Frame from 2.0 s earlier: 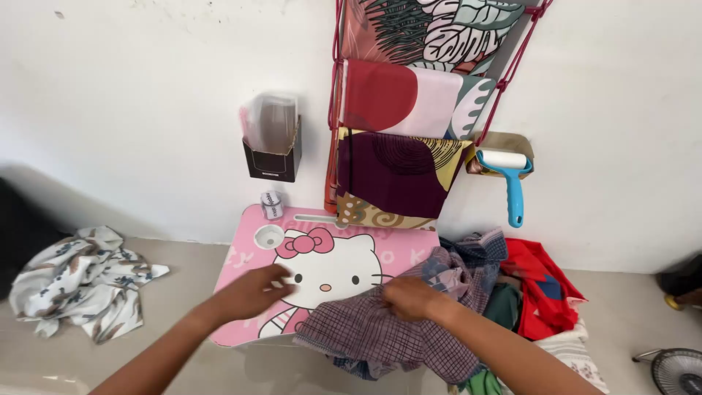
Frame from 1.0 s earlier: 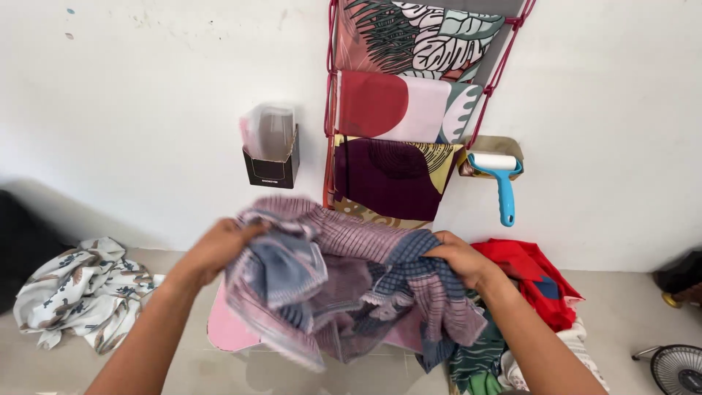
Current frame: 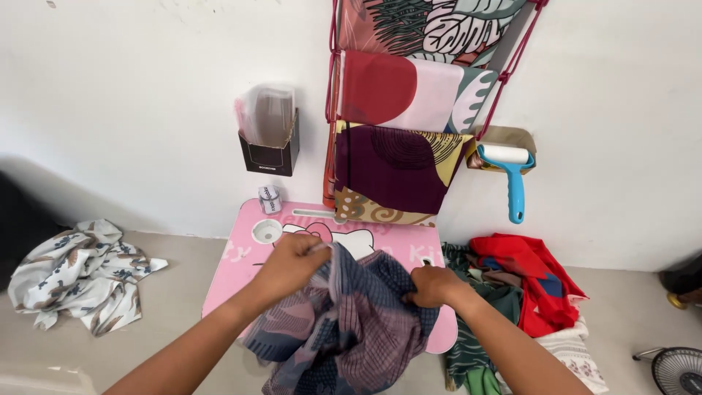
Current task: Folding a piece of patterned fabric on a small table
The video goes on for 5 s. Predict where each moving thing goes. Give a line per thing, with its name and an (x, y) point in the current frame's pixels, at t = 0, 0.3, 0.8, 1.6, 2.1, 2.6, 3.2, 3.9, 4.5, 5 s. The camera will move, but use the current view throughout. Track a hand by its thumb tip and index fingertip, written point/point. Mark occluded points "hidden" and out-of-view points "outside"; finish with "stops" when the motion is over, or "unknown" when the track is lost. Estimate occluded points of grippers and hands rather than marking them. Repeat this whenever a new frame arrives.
blue and mauve patterned fabric: (349, 320) (351, 349) (344, 311) (351, 341) (337, 348) (347, 339) (327, 343) (333, 337) (351, 312) (343, 313)
left hand: (335, 261)/(330, 273) (354, 288)/(334, 297) (292, 258)/(274, 270) (335, 302)/(305, 308) (350, 307)/(336, 316) (330, 290)/(313, 308) (315, 286)/(325, 284) (327, 292)/(326, 290) (295, 274)/(281, 272) (316, 259)/(307, 274)
right hand: (404, 298)/(420, 295) (345, 314)/(365, 298) (412, 289)/(403, 283) (400, 336)/(383, 299) (366, 294)/(371, 308) (387, 282)/(390, 297) (361, 335)/(366, 330) (379, 288)/(383, 289) (462, 220)/(465, 222) (410, 248)/(400, 236)

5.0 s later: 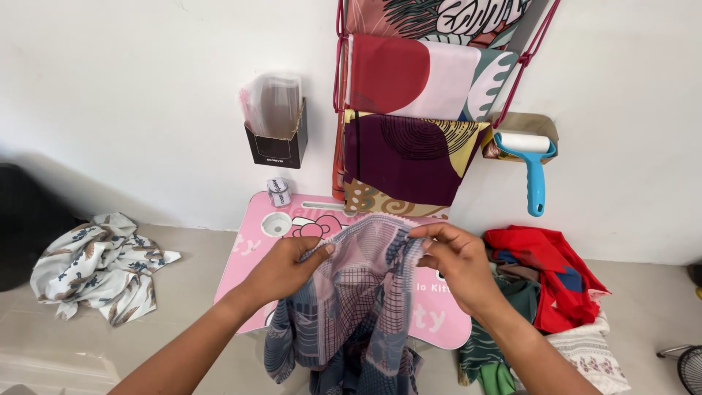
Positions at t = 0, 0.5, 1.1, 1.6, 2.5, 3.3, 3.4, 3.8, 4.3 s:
blue and mauve patterned fabric: (353, 309) (348, 332) (354, 323) (369, 303) (366, 344) (374, 319) stops
left hand: (325, 254)/(317, 269) (360, 276)/(356, 286) (336, 289)/(334, 278) (320, 261)/(319, 251) (382, 305)/(364, 292) (334, 286)/(350, 288) (357, 297)/(364, 299) (348, 295)/(339, 295) (343, 280)/(347, 277)
right hand: (423, 243)/(412, 231) (377, 285)/(376, 283) (410, 260)/(418, 260) (457, 228)/(463, 232) (381, 265)/(389, 265) (420, 250)/(425, 254) (420, 246)/(424, 252) (432, 247)/(436, 249) (414, 286)/(421, 264)

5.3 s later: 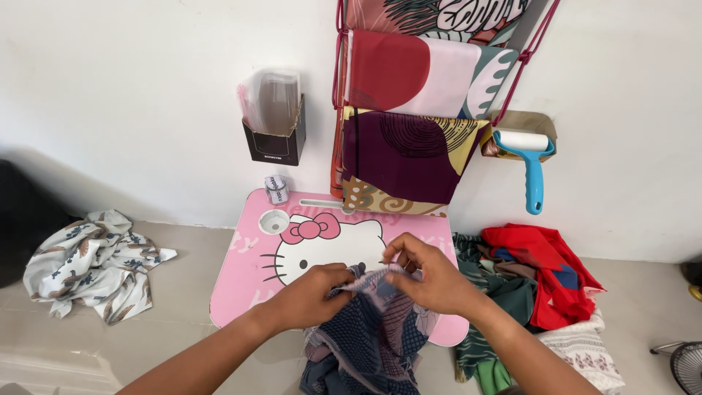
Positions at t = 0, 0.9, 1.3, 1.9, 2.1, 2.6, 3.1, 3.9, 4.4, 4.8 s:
blue and mauve patterned fabric: (371, 335) (369, 338) (370, 332) (370, 319) (373, 319) (368, 318) (367, 333) (371, 332) stops
left hand: (351, 294)/(351, 295) (340, 305)/(338, 301) (341, 288)/(349, 276) (330, 273)/(342, 261) (342, 290)/(332, 290) (338, 270)/(321, 281) (362, 300)/(360, 299) (362, 301)/(348, 304) (363, 305)/(349, 309) (368, 301)/(354, 307)
right hand: (386, 277)/(385, 261) (389, 283)/(387, 274) (400, 271)/(399, 260) (406, 244)/(411, 241) (408, 241)/(416, 241) (403, 253)/(409, 250) (355, 305)/(370, 294) (368, 291)/(380, 281) (360, 297)/(372, 284) (360, 290)/(369, 286)

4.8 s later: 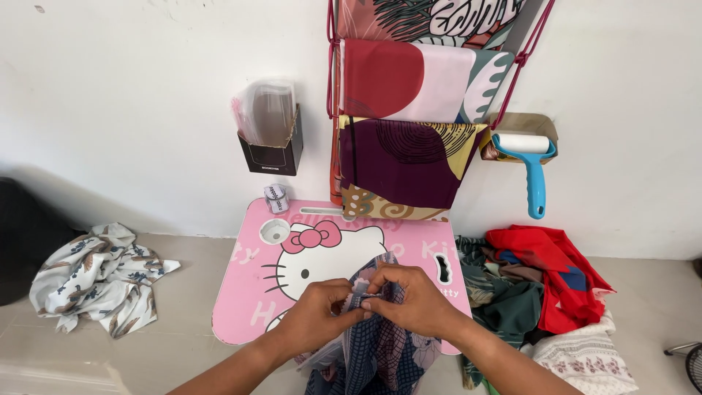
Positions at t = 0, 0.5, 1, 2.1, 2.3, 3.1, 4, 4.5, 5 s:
blue and mauve patterned fabric: (377, 346) (376, 346) (377, 354) (387, 354) (386, 355) (384, 345) (418, 339) (413, 323) (415, 317)
left hand: (371, 313)/(356, 319) (370, 313)/(364, 317) (372, 310)/(359, 323) (379, 314)/(381, 301) (389, 320)/(382, 299) (369, 286)/(363, 308) (409, 335)/(397, 349) (382, 308)/(363, 325) (369, 300)/(348, 307)
right hand: (362, 302)/(371, 298) (369, 293)/(371, 293) (365, 295)/(371, 295) (395, 276)/(396, 271) (391, 281)/(393, 276) (397, 271)/(404, 267) (447, 248)/(461, 243) (482, 224)/(494, 220) (481, 224)/(495, 218)

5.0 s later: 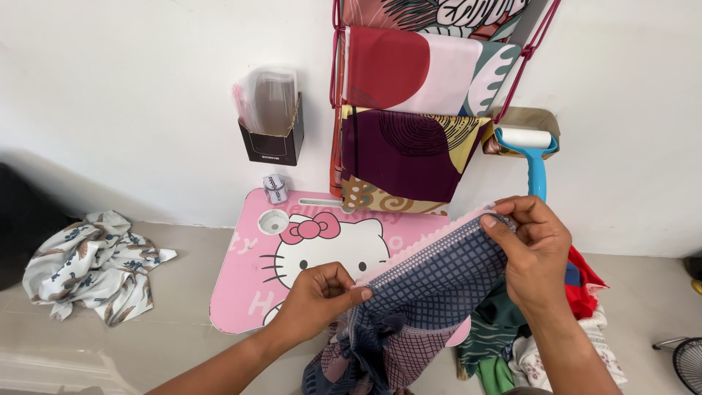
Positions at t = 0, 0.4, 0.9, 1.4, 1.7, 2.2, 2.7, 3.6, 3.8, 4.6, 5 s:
blue and mauve patterned fabric: (415, 309) (402, 317) (374, 353) (389, 342) (393, 333) (404, 330) (400, 321) (398, 321) (396, 322) (396, 333) (418, 313)
left hand: (369, 292)/(348, 298) (361, 283)/(361, 277) (378, 303)/(379, 301) (368, 307)/(365, 302) (357, 293)/(375, 290) (385, 312)/(370, 322) (363, 288)/(358, 297) (357, 283)/(356, 276) (359, 279)/(358, 259) (372, 303)/(367, 291) (351, 289)/(353, 279)
right hand: (483, 218)/(497, 212) (474, 231)/(477, 208) (377, 321)/(365, 299) (411, 273)/(419, 277) (434, 260)/(444, 264) (427, 251)/(434, 258) (448, 249)/(459, 258) (460, 253)/(474, 265) (439, 256)/(460, 266) (408, 250)/(412, 259) (512, 202)/(511, 219)

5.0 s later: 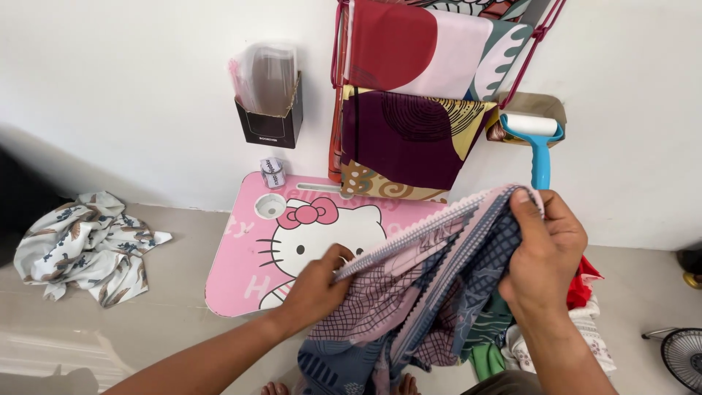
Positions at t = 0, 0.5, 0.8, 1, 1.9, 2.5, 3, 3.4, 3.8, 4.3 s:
blue and mauve patterned fabric: (417, 302) (428, 294) (412, 301) (411, 304) (415, 311) (411, 312) (418, 313) (399, 304) stops
left hand: (350, 276)/(352, 266) (361, 328)/(399, 314) (400, 334)/(386, 287) (374, 288)/(369, 288) (331, 302)/(328, 306) (374, 293)/(369, 293) (385, 311)/(377, 304) (341, 264)/(348, 252) (330, 257)/(329, 246) (329, 250)/(331, 242)
right hand: (519, 191)/(518, 208) (504, 203)/(500, 215) (454, 231)/(449, 244) (479, 214)/(477, 227) (479, 232)/(484, 240) (462, 231)/(469, 234) (468, 226)/(472, 227) (471, 220)/(470, 220) (468, 219)/(466, 220) (473, 216)/(469, 212)

